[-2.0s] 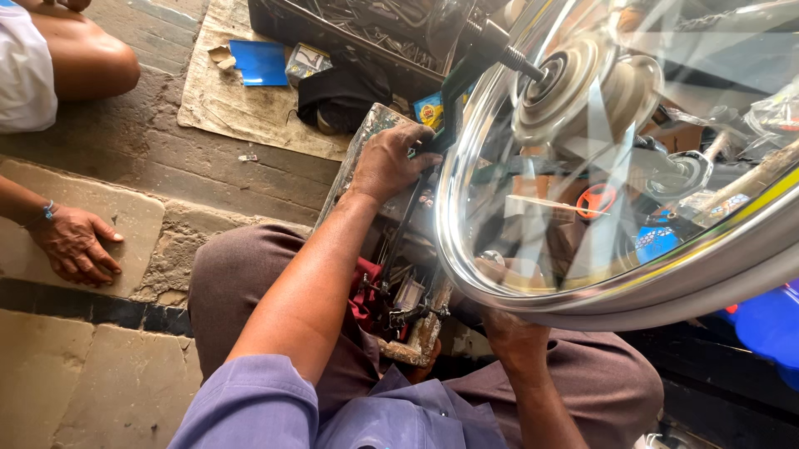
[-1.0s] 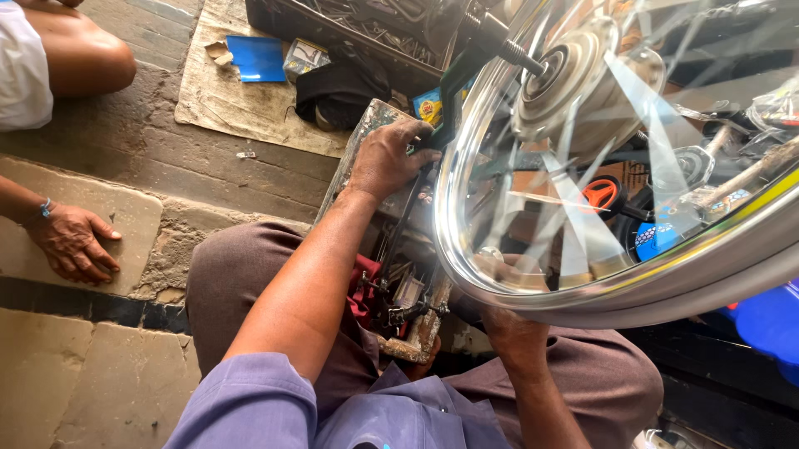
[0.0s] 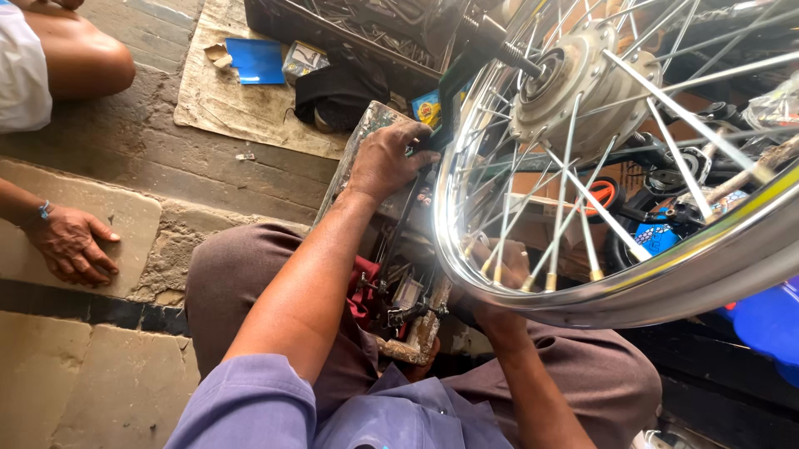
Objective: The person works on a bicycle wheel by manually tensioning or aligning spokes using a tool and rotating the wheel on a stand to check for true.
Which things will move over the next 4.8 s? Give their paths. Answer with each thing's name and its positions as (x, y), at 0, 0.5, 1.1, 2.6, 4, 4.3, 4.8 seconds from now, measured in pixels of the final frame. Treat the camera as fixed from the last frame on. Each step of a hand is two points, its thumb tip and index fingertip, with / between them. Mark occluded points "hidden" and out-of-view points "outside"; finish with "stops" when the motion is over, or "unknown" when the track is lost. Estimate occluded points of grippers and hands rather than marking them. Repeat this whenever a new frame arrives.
chrome spoked wheel: (605, 135) (623, 152) (426, 51) (444, 79) (448, 66) (428, 62) (416, 64)
small metal spoke wrench: hidden hidden (457, 216) (450, 215) (460, 214) (478, 182) (446, 185)
left hand: (438, 158)/(429, 130) (435, 158)/(429, 132) (425, 172)/(408, 158) (442, 200)/(450, 178) (453, 167)/(429, 182) (422, 167)/(415, 171) (449, 176)/(439, 178)
right hand: (466, 260)/(467, 240) (618, 321)/(600, 298) (462, 220)/(458, 198) (457, 224)/(449, 213) (461, 216)/(466, 196) (475, 197)/(481, 182) (448, 193)/(451, 176)

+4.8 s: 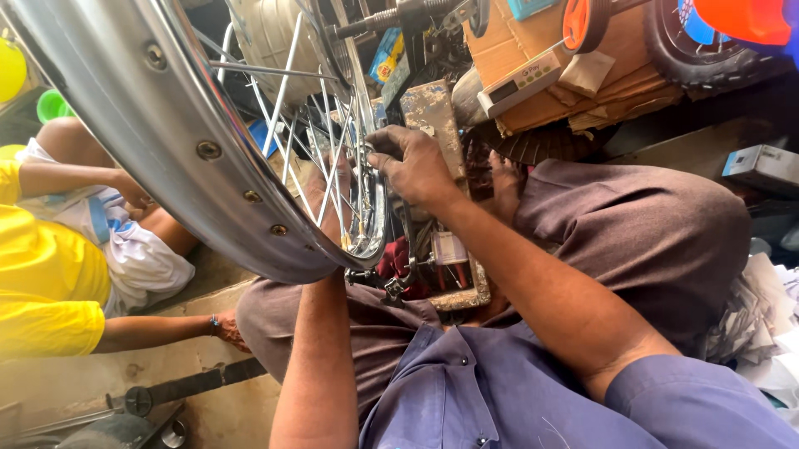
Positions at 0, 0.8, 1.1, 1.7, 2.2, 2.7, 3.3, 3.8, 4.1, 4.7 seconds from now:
chrome spoked wheel: (231, 106) (264, 98) (228, 126) (57, 231) (45, 236) outside (161, 175) (232, 130) (214, 128) (223, 130)
small metal spoke wrench: (366, 152) (388, 133) hidden hidden hidden hidden hidden hidden hidden hidden
left hand: (340, 156)/(351, 154) (316, 170)/(302, 155) (334, 148)/(315, 123) (338, 150)/(317, 126) (337, 149)/(315, 126) (339, 149)/(315, 126) (339, 148)/(316, 126) (334, 150)/(311, 129) (330, 150)/(305, 130) (336, 150)/(313, 128)
right hand: (371, 158)/(367, 138) (398, 105)/(384, 102) (258, 191)/(321, 191) (433, 264)/(443, 247) (441, 260)/(437, 245) (446, 253)/(415, 242) (513, 224)/(492, 200) (535, 200)/(519, 173) (528, 214)/(515, 187) (474, 302)/(474, 281)

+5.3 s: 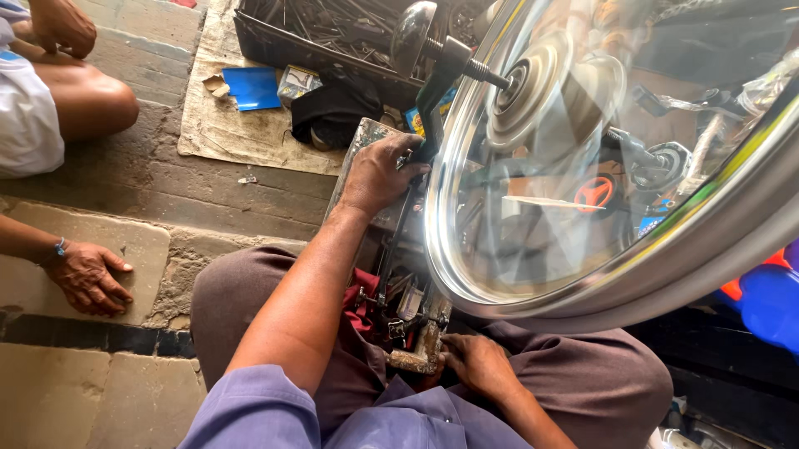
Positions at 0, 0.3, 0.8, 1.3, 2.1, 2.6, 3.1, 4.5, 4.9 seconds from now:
chrome spoked wheel: (589, 135) (589, 135) (589, 135) (589, 135) (589, 135) (589, 135) (606, 156) (609, 135) (609, 135)
left hand: (427, 169)/(422, 139) (373, 169)/(387, 152) (358, 213)/(352, 195) (353, 231)/(347, 219) (352, 234)/(339, 228) (357, 234)/(349, 229) (378, 234)/(369, 230) (366, 245)/(355, 244) (342, 240)/(340, 244)
right hand: (445, 355)/(444, 337) (442, 358)/(444, 338) (437, 356)/(435, 342) (430, 348)/(428, 345) (430, 348)/(427, 341) (448, 284)/(456, 278) (461, 202)/(471, 203) (447, 172)/(452, 184) (436, 178)/(449, 173)

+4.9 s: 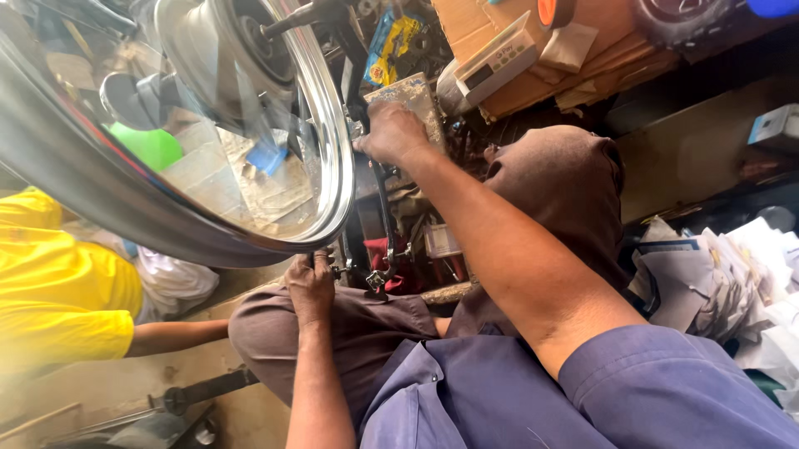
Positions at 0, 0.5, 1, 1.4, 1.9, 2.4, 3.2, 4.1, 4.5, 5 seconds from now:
chrome spoked wheel: (187, 106) (196, 97) (208, 91) (232, 73) (244, 73) (257, 75) (253, 83) (280, 77) stops
left hand: (319, 248)/(327, 249) (317, 245)/(323, 244) (316, 241)/(310, 231) (316, 237)/(306, 225) (313, 241)/(307, 226) (314, 239)/(311, 226) (331, 255)/(295, 231) (333, 248)/(298, 226) (327, 245)/(310, 232) (323, 245)/(310, 232)
right hand: (354, 144)/(375, 122) (351, 147)/(372, 126) (355, 152)/(377, 130) (357, 149)/(376, 135) stops

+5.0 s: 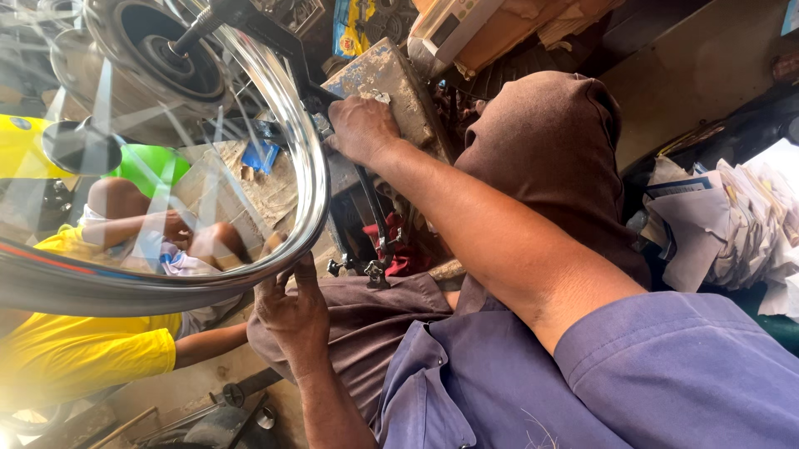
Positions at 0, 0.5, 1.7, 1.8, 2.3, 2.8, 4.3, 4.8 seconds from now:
chrome spoked wheel: (150, 115) (149, 120) (166, 141) (166, 142) (172, 150) (173, 153) (198, 181) (213, 175)
left hand: (303, 251)/(288, 240) (304, 253)/(281, 240) (300, 258)/(284, 248) (300, 257)/(283, 248) (299, 254)/(284, 244) (298, 254)/(284, 244) (194, 275)/(210, 274) outside/(23, 295)
right hand: (327, 144)/(343, 126) (326, 146)/(344, 124) (330, 144)/(350, 124) (329, 142)/(349, 122) (330, 142)/(352, 120) (329, 143)/(351, 119) (305, 124)/(328, 114) (307, 133)/(326, 106)

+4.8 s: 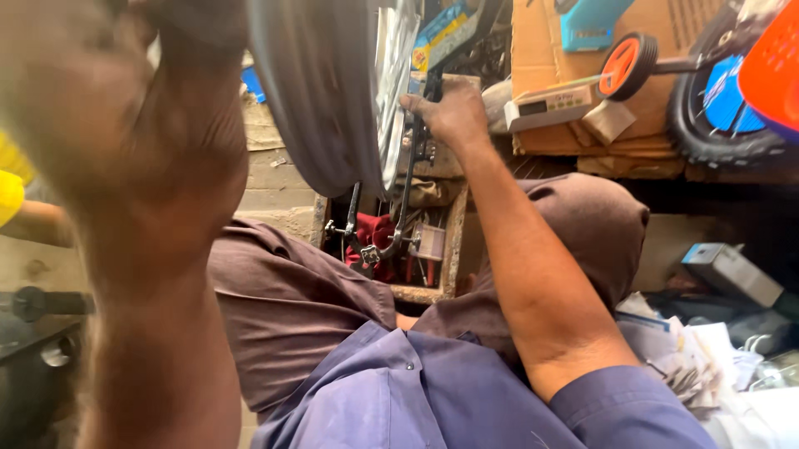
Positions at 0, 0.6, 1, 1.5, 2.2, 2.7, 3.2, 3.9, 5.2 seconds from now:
chrome spoked wheel: (331, 75) (365, 54) (363, 58) (357, 64) (350, 72) (344, 77) (341, 80) (339, 81) (288, 78)
left hand: (196, 36)/(214, 48) (337, 224)/(322, 190) (331, 218)/(312, 184) (332, 215)/(315, 184) (335, 206)/(326, 186) (334, 207)/(326, 185) (333, 209)/(327, 188) (332, 206)/(324, 188) (322, 193)/(320, 178)
right hand: (400, 101)/(422, 92) (404, 97)/(430, 95) (402, 100)/(437, 97) (396, 105)/(439, 99) (393, 108)/(428, 103) (392, 107)/(424, 102) (392, 107)/(425, 105) (391, 107)/(414, 101) (395, 105)/(412, 109)

